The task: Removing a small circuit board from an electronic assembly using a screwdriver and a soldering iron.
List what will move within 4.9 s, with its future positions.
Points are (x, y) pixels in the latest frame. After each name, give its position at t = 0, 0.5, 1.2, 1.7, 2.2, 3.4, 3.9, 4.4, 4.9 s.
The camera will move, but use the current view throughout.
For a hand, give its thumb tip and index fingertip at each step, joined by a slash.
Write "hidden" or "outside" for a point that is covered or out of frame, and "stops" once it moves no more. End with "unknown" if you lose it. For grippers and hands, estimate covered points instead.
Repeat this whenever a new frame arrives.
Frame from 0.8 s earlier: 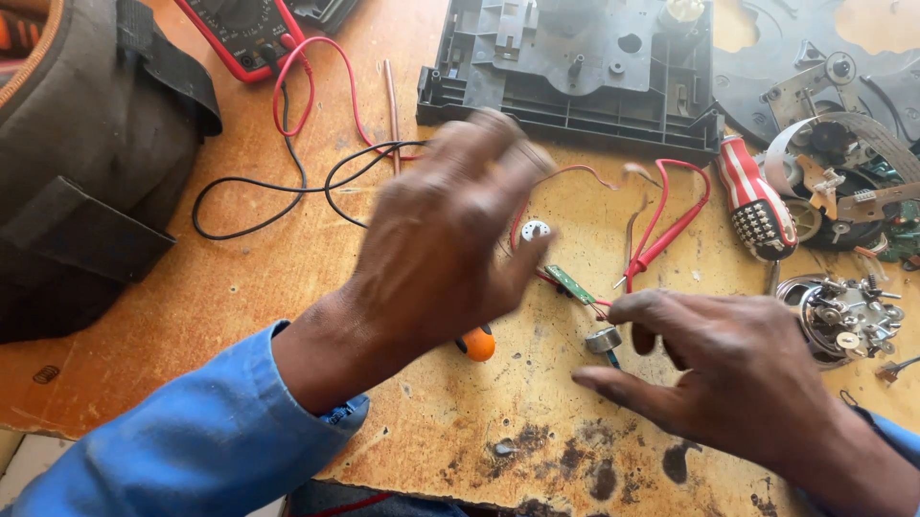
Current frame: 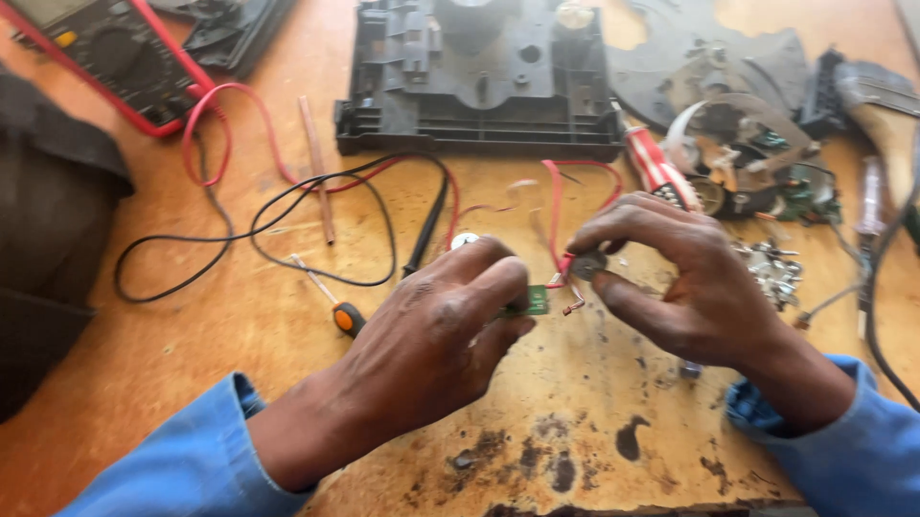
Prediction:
small green circuit board: (529, 300) (620, 273) (726, 269) (704, 281) (632, 286) (592, 295) (593, 294) (591, 296) (590, 276)
blue soldering iron: hidden outside outside outside outside (772, 416) (777, 425) (769, 429) (767, 444)
metal potentiometer with blue shaft: (586, 266) hidden hidden hidden (711, 281) (645, 296) (648, 299) (646, 299) (632, 305)
left hand: (529, 314)/(512, 309) (632, 294)/(628, 279) (742, 292)/(749, 263) (727, 302)/(729, 275) (645, 310)/(640, 267) (593, 310)/(601, 271) (588, 308)/(596, 276) (587, 308)/(591, 280) (582, 292)/(604, 261)
right hand: (588, 277)/(569, 254) (674, 233)/(654, 207) outside outside outside (767, 440)/(761, 382) (764, 449)/(770, 398) (751, 450)/(764, 397) (752, 467)/(766, 410)

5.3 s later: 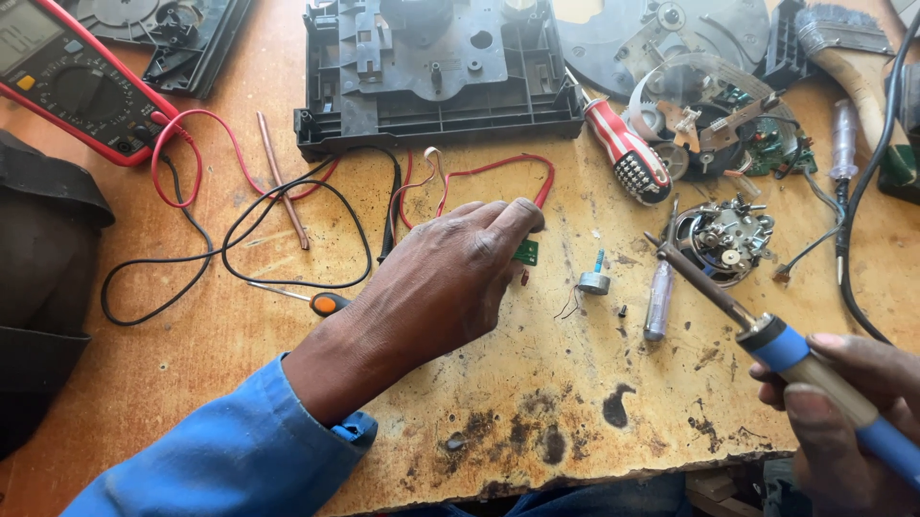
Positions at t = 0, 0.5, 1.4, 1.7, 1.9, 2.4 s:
small green circuit board: (525, 251) (515, 260) (491, 232) stops
blue soldering iron: (805, 373) (721, 282) outside outside outside hidden
left hand: (515, 275)/(528, 236) (517, 235)/(526, 190) outside (904, 216)/outside (760, 144)/(804, 125) (481, 287)/(475, 223)
right hand: (800, 387)/(822, 339) (700, 298)/(730, 251) outside outside/(915, 149) outside/(918, 178) (595, 300)/(575, 276)

